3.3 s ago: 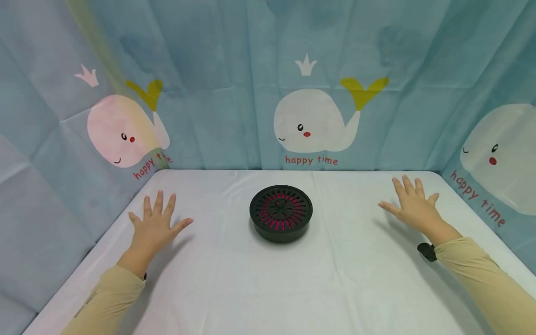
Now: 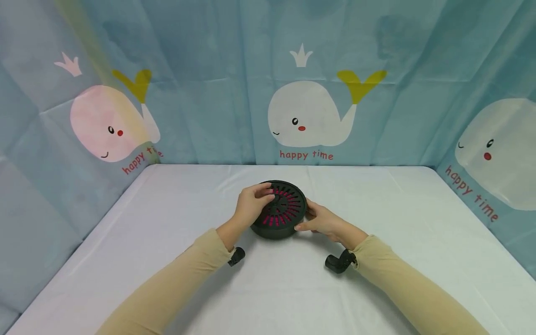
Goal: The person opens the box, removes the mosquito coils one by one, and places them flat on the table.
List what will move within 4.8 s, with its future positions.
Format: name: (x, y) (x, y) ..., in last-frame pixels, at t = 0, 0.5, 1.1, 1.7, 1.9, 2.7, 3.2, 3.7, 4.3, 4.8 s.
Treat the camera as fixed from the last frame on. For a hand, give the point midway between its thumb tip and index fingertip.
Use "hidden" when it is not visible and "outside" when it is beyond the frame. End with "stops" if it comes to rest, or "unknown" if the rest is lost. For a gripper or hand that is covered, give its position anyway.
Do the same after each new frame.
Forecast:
black slotted round lid: (277, 203) (277, 203) (277, 203) (278, 203) (278, 203) (277, 203) (277, 203) (277, 204) (277, 202) (267, 198)
left hand: (268, 191) (270, 192) (271, 192) (271, 192) (271, 192) (270, 192) (270, 192) (270, 192) (267, 187) (252, 183)

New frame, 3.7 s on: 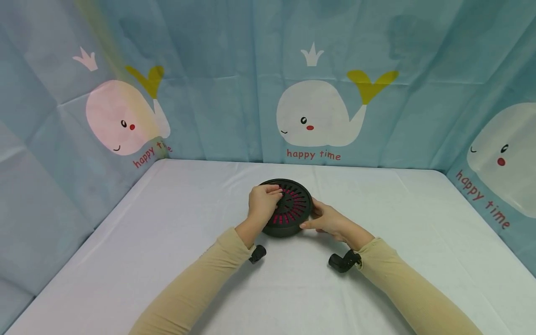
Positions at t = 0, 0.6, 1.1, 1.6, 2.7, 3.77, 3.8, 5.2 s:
black slotted round lid: (283, 202) (283, 200) (273, 196) (248, 198) (210, 209) (205, 217) (205, 217) (203, 212)
left hand: (277, 190) (274, 185) (259, 181) (234, 183) (195, 195) (194, 205) (194, 205) (188, 195)

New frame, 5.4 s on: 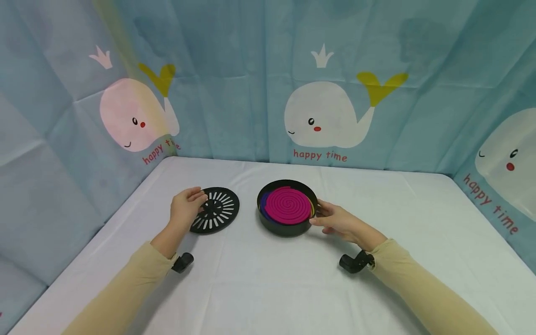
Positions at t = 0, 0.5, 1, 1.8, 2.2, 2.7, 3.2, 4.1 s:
left hand: (196, 191) (214, 195) (248, 201) (260, 203) stops
right hand: (307, 209) (316, 191) (308, 194) (302, 186) (304, 186) (302, 188) (300, 189) (292, 191)

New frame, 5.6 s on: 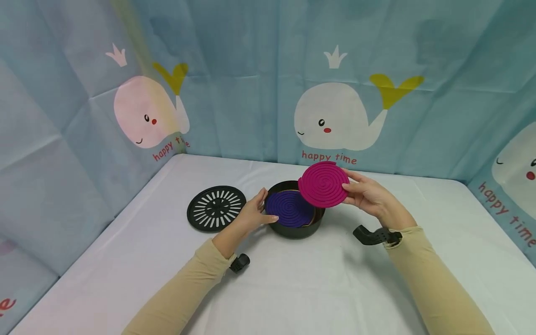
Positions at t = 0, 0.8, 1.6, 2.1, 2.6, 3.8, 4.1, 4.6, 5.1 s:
magenta mosquito coil: (323, 184) (338, 175) (339, 185) (339, 189) stops
right hand: (338, 176) (352, 172) (353, 184) (355, 189) (365, 192) (343, 188) (329, 189) (315, 189) unknown

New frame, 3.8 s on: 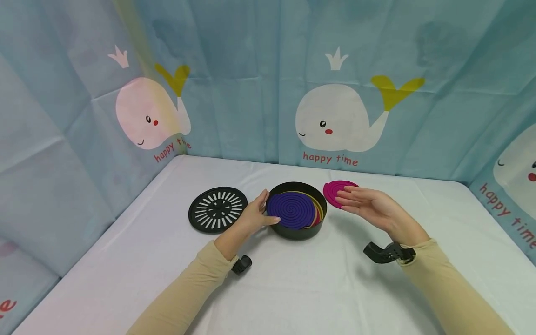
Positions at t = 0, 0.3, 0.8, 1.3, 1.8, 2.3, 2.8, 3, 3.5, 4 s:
purple mosquito coil: (291, 209) (291, 209) (291, 209) (291, 209) (292, 208) (292, 207) (294, 206) (300, 204) (321, 198) (347, 194)
right hand: (345, 189) (330, 190) (317, 190) unknown

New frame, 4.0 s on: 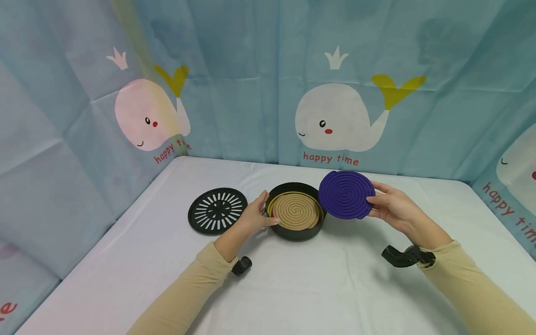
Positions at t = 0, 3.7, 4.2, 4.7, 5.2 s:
purple mosquito coil: (347, 195) hidden (391, 197) stops

